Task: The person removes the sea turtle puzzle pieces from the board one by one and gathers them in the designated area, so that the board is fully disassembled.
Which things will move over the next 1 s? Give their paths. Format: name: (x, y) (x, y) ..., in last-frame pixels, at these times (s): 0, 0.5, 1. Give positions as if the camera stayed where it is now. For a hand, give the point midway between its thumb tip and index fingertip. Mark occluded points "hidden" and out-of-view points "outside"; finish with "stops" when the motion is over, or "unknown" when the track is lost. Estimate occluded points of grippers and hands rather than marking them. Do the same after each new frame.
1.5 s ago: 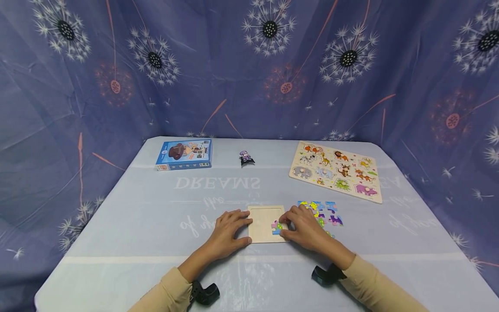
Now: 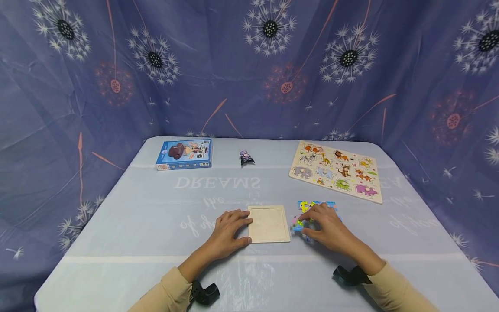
blue, green and pink puzzle piece: (298, 225) (334, 231) hidden
right hand: (302, 229) (341, 235) unknown

